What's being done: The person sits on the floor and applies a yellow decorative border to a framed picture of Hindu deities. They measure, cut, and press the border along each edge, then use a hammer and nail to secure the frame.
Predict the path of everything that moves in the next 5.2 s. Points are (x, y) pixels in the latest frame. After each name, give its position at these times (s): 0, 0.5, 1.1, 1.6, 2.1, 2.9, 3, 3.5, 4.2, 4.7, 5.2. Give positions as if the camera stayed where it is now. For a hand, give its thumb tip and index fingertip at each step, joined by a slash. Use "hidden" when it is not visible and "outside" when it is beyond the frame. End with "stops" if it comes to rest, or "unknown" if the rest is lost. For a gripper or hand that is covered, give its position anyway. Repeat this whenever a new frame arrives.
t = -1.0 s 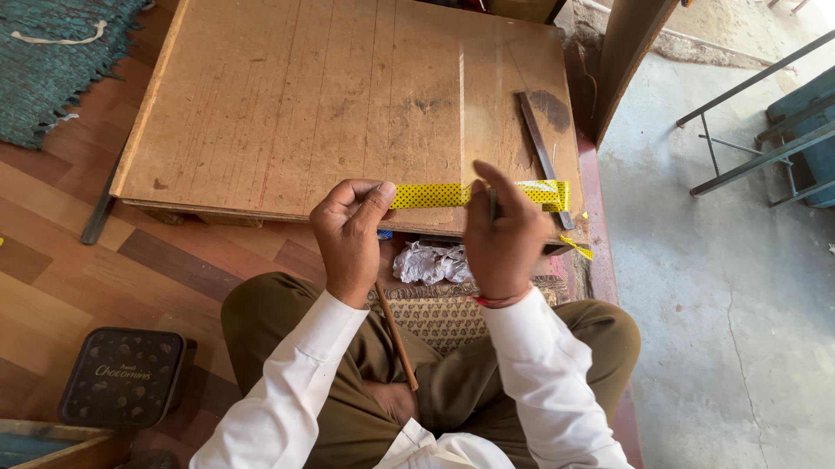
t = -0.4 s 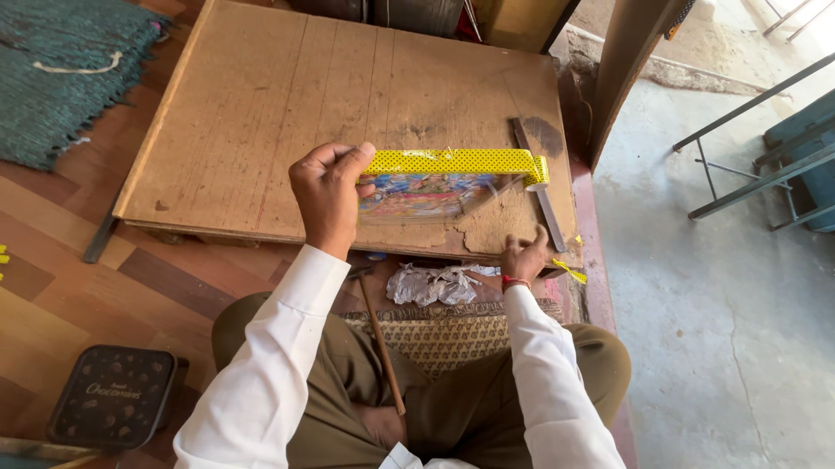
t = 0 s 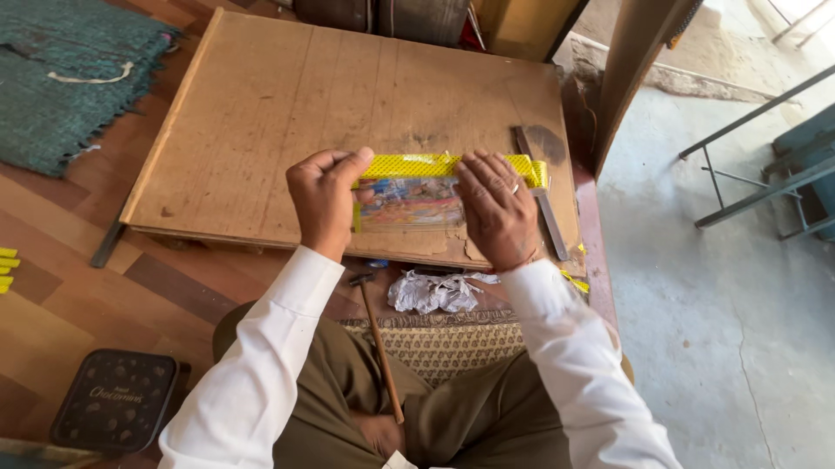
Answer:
framed picture of Hindu deities: (424, 195) (436, 188) (428, 192) (437, 188) (416, 187) (411, 191) (416, 191) (418, 193) (425, 196) (419, 180) (398, 225)
roll of yellow dotted border tape: (536, 175) (537, 162) (539, 156) (535, 155) (529, 158) (530, 164) (531, 163) (535, 165) (536, 157) (509, 199) (476, 298)
left hand: (364, 149)/(366, 161) (423, 168)/(427, 145) (379, 169)/(370, 152) (443, 160)/(433, 132) (424, 154)/(437, 134) (432, 139)/(439, 112) (440, 132)/(434, 127) (448, 143)/(432, 145) (441, 166)/(445, 151) (382, 161)/(362, 143) (332, 239)/(320, 229)
right hand: (464, 179)/(464, 163) (455, 168)/(456, 148) (510, 163)/(505, 143) (505, 159)/(507, 131) (398, 228)/(421, 215) (427, 171)/(435, 160) (444, 167)/(464, 133) (442, 171)/(453, 141) (452, 166)/(454, 144) (486, 172)/(488, 156) (479, 273)/(469, 274)

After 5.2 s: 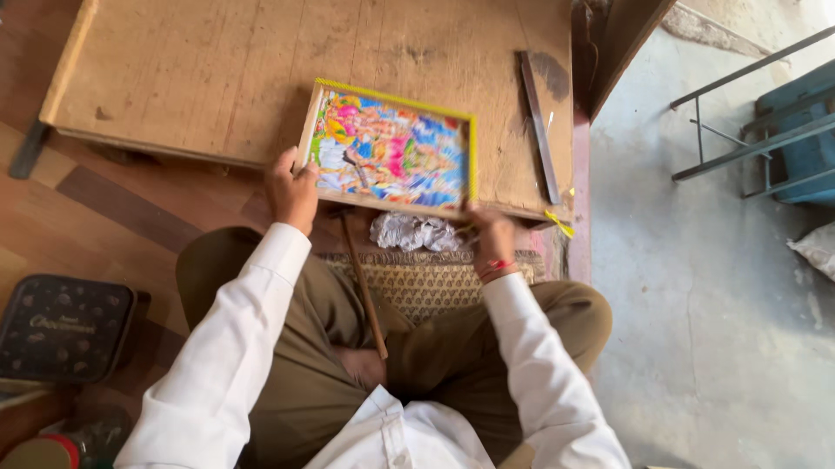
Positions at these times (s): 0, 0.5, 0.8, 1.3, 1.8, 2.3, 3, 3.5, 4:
roll of yellow dotted border tape: (466, 233) (445, 226) (447, 228) (291, 203) (275, 184) (272, 182) (274, 173) (276, 171) (277, 179)
left hand: (314, 159)/(301, 148) (402, 208)/(398, 186) (433, 258)/(444, 239) (308, 210)/(295, 199) (291, 191)/(281, 173) (297, 182)/(292, 171) stops
right hand: (471, 208)/(460, 209) (460, 204)/(449, 201) (455, 201)/(448, 202) (456, 201)/(450, 202) (466, 225)/(468, 214) (455, 221)/(461, 216) (455, 215)/(459, 215) (458, 216)/(464, 212) (386, 189)/(407, 200)

